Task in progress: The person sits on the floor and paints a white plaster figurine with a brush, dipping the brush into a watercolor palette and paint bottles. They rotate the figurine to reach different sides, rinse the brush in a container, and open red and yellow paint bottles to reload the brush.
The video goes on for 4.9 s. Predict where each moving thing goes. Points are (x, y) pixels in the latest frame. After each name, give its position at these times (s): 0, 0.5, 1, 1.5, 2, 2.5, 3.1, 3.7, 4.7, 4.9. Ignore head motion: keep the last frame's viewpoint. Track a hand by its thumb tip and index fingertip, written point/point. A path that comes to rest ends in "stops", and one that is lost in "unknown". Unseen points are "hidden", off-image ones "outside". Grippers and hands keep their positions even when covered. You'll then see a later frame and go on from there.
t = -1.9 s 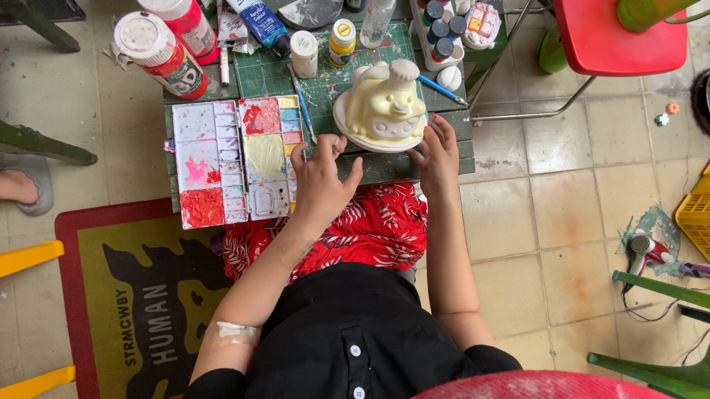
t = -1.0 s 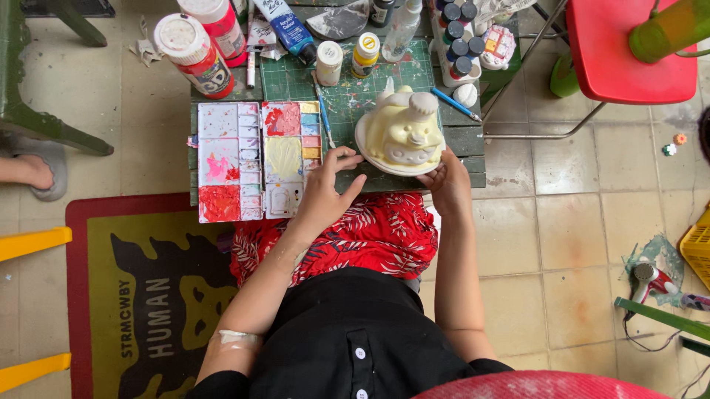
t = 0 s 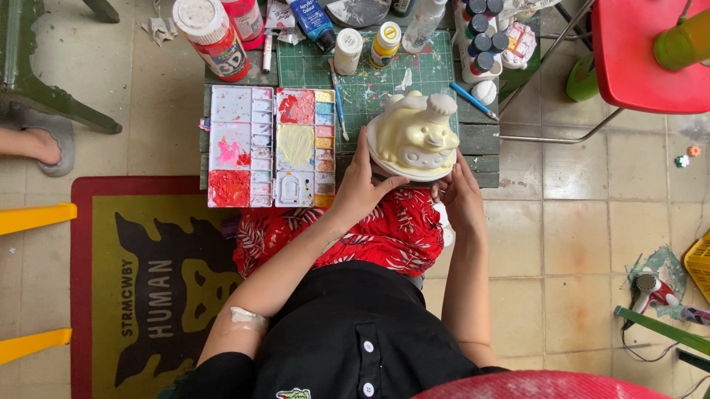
pale yellow plaster figurine: (414, 137) (417, 126) stops
left hand: (403, 182)/(362, 130) (410, 168)/(369, 110) (403, 168)/(367, 114) (358, 165)/(350, 145) (331, 163)/(326, 163) (328, 163)/(321, 162) (311, 156)/(305, 153) (228, 166)/(222, 166) (235, 145)/(232, 133) (277, 121)/(276, 113)
right hand: (457, 164)/(449, 145) (458, 152)/(452, 138) (453, 157)/(453, 141) (458, 168)/(457, 146) (467, 182)/(461, 161) (415, 193)/(403, 187) (347, 198)/(348, 170) (371, 196)/(366, 179) (405, 177)/(392, 190) (495, 95)/(471, 74)

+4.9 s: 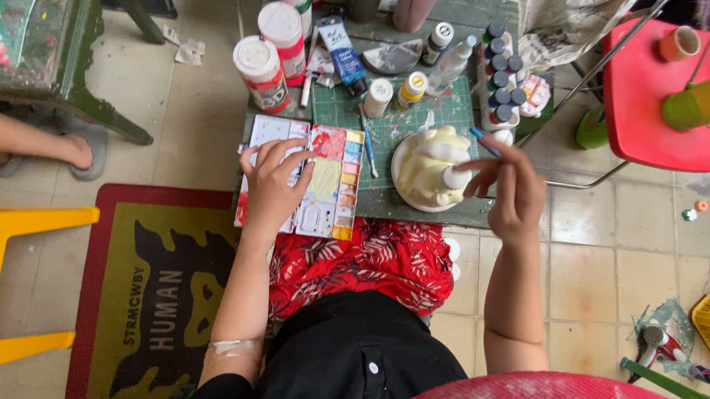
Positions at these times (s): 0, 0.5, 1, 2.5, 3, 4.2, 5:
left hand: (309, 165)/(309, 159) (301, 120)/(300, 113) (355, 79)/(355, 68) outside outside outside outside
right hand: (508, 164)/(487, 144) outside outside outside outside outside outside

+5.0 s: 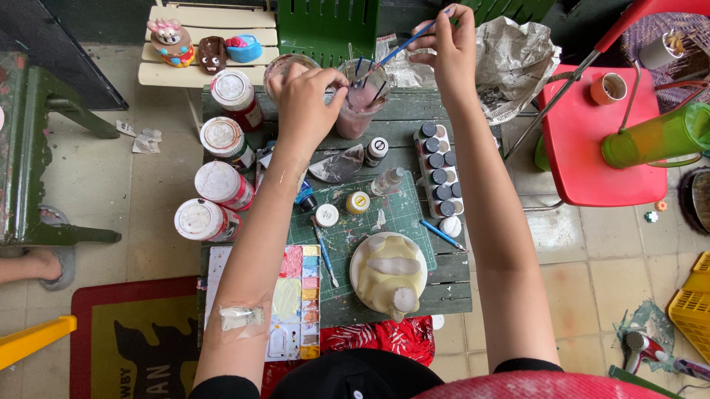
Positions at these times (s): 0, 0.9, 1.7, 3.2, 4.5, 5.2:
thin dark blue paintbrush: (404, 45) (422, 48) (367, 87) (411, 72) (340, 326) (362, 322)
left hand: (346, 91)/(343, 86) (383, 109)/(375, 99) (311, 57)/(308, 59) (360, 104)/(354, 104) (199, 345)/(193, 336) (217, 335)/(207, 325)
right hand: (444, 14)/(443, 15) (471, 14)/(473, 18) (382, 95)/(378, 84) (466, 35)/(453, 40) (346, 326)/(343, 323) (357, 319)/(356, 319)

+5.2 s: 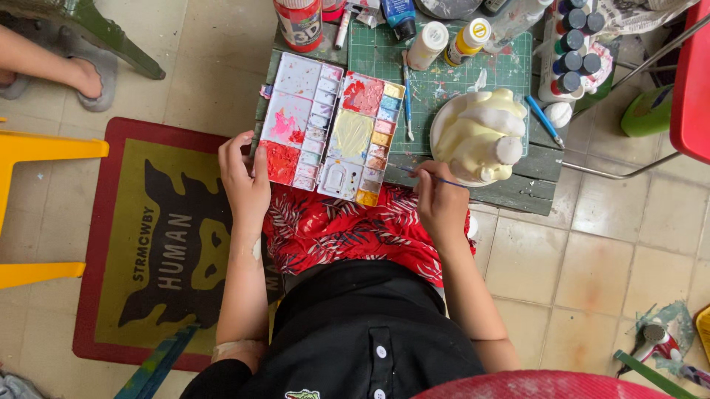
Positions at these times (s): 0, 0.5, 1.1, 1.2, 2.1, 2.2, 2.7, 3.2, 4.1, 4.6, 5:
thin dark blue paintbrush: (427, 175) (415, 158) (413, 165) (411, 166) (417, 168) (419, 173) (448, 178) (445, 183) (443, 205) (435, 194) (436, 188)
left hand: (260, 148)/(251, 134) (262, 149)/(254, 135) (261, 152)/(253, 139) (262, 152)/(254, 138) (261, 152)/(252, 139) (262, 152)/(253, 139) (260, 151)/(253, 138) (260, 152)/(253, 139) (268, 164)/(258, 148) (269, 157)/(260, 143) (273, 154)/(264, 140)
right hand: (423, 170)/(421, 170) (402, 155)/(405, 157) (399, 160)/(402, 162) (399, 161)/(403, 163) (407, 164)/(405, 167) (408, 167)/(406, 169) (456, 171)/(447, 173) (456, 178)/(445, 178) (445, 205)/(444, 200) (440, 197)/(437, 191) (448, 192)/(449, 192)

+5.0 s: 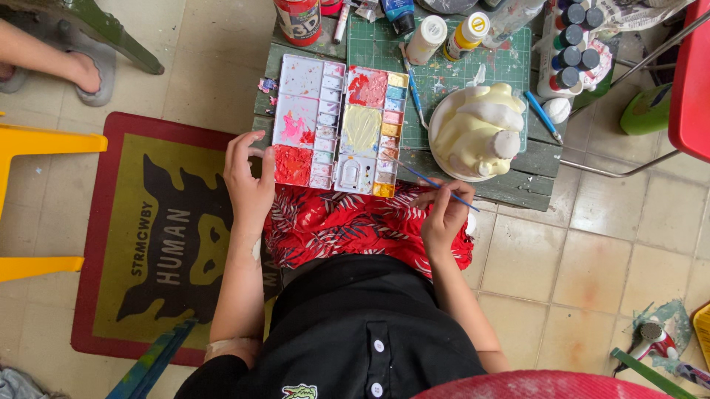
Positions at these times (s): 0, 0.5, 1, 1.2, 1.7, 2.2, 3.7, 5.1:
thin dark blue paintbrush: (433, 184) (441, 190) (434, 166) (426, 170) (397, 136) (392, 132) (430, 198) (385, 139)
right hand: (444, 188)/(445, 188) (453, 193)/(449, 190) (448, 174)/(447, 172) (440, 177)/(439, 175) (408, 144)/(406, 140) (406, 138)/(401, 133) (438, 205)/(438, 202) (395, 150)/(391, 141)

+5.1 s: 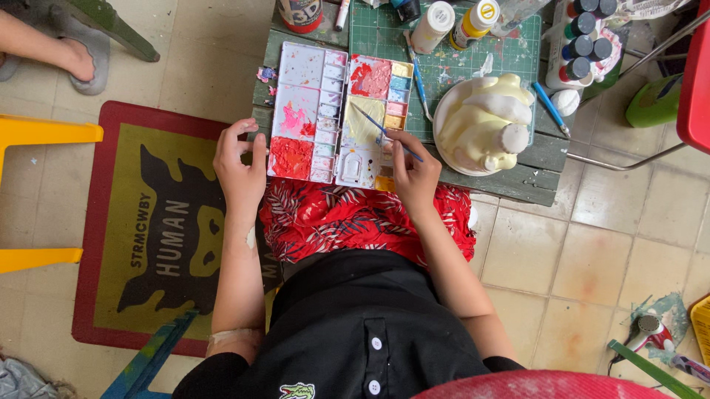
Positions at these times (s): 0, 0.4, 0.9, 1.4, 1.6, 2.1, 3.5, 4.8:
thin dark blue paintbrush: (387, 132) (398, 135) (442, 183) (439, 188) (438, 187) (435, 192) (422, 196) (411, 137)
right hand: (397, 143)/(393, 134) (416, 146)/(409, 139) (448, 186)/(443, 180) (443, 192)/(438, 188) (445, 190)/(441, 186) (440, 192)/(435, 188) (430, 201)/(424, 196) (424, 148)/(419, 139)

